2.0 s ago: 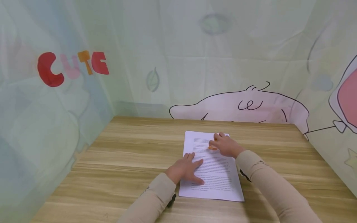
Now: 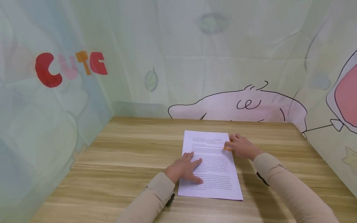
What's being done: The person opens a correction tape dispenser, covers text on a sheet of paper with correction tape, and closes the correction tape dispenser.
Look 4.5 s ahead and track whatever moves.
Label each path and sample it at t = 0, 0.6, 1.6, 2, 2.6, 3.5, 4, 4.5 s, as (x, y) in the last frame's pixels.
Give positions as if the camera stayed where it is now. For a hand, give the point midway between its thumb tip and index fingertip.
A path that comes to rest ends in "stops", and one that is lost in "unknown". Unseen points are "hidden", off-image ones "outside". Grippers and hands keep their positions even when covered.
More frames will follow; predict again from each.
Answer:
orange correction tape dispenser: (228, 148) (230, 148) (225, 146) (216, 147) (202, 147) (197, 148) (198, 148) (201, 148)
right hand: (222, 147) (224, 146) (220, 144) (210, 145) (195, 144) (191, 146) (192, 146) (195, 147)

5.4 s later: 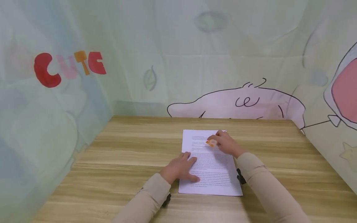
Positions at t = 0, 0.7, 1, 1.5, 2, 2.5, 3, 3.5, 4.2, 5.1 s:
orange correction tape dispenser: (211, 142) (219, 145) (218, 146) (215, 147) (212, 147) (212, 147) (213, 148) (218, 148) (225, 148) (230, 142)
right hand: (206, 141) (213, 143) (213, 144) (209, 144) (207, 144) (207, 146) (209, 146) (213, 146) (219, 146) (223, 140)

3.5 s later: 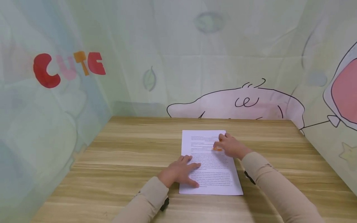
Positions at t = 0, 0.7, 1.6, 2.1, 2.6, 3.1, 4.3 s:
orange correction tape dispenser: (218, 148) (225, 148) (229, 143) (218, 145) (199, 146) stops
right hand: (212, 146) (219, 147) (223, 140) (212, 143) (194, 143) (190, 145) (192, 146)

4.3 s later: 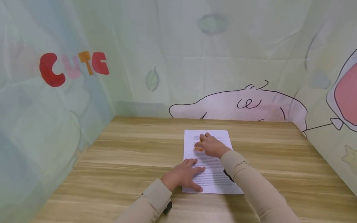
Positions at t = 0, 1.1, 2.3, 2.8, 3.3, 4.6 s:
orange correction tape dispenser: (199, 148) (208, 148) (220, 147) (219, 149) (216, 148) (213, 149)
right hand: (193, 146) (202, 147) (214, 145) (213, 147) (210, 145) (207, 146)

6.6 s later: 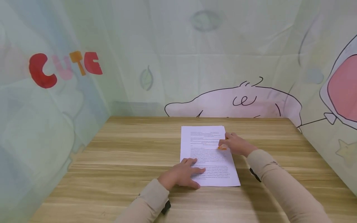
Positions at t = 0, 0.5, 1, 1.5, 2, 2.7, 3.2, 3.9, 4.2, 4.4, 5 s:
orange correction tape dispenser: (223, 147) (225, 147) (223, 144) (214, 145) (202, 146) (195, 148) (195, 149) (197, 149) (199, 149) (201, 149) (206, 149)
right hand: (218, 145) (219, 144) (218, 142) (209, 144) (196, 145) (189, 146) (189, 148) (192, 149) (194, 149) (196, 149) (201, 149)

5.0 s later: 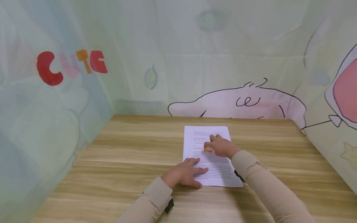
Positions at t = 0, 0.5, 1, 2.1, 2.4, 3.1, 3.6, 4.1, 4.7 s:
orange correction tape dispenser: (209, 149) (215, 144) (222, 144) (216, 148) (216, 148) (216, 148) (219, 149) (224, 149) (230, 149)
right hand: (203, 148) (210, 141) (217, 142) (210, 146) (211, 146) (211, 148) (215, 148) (220, 149) (223, 149)

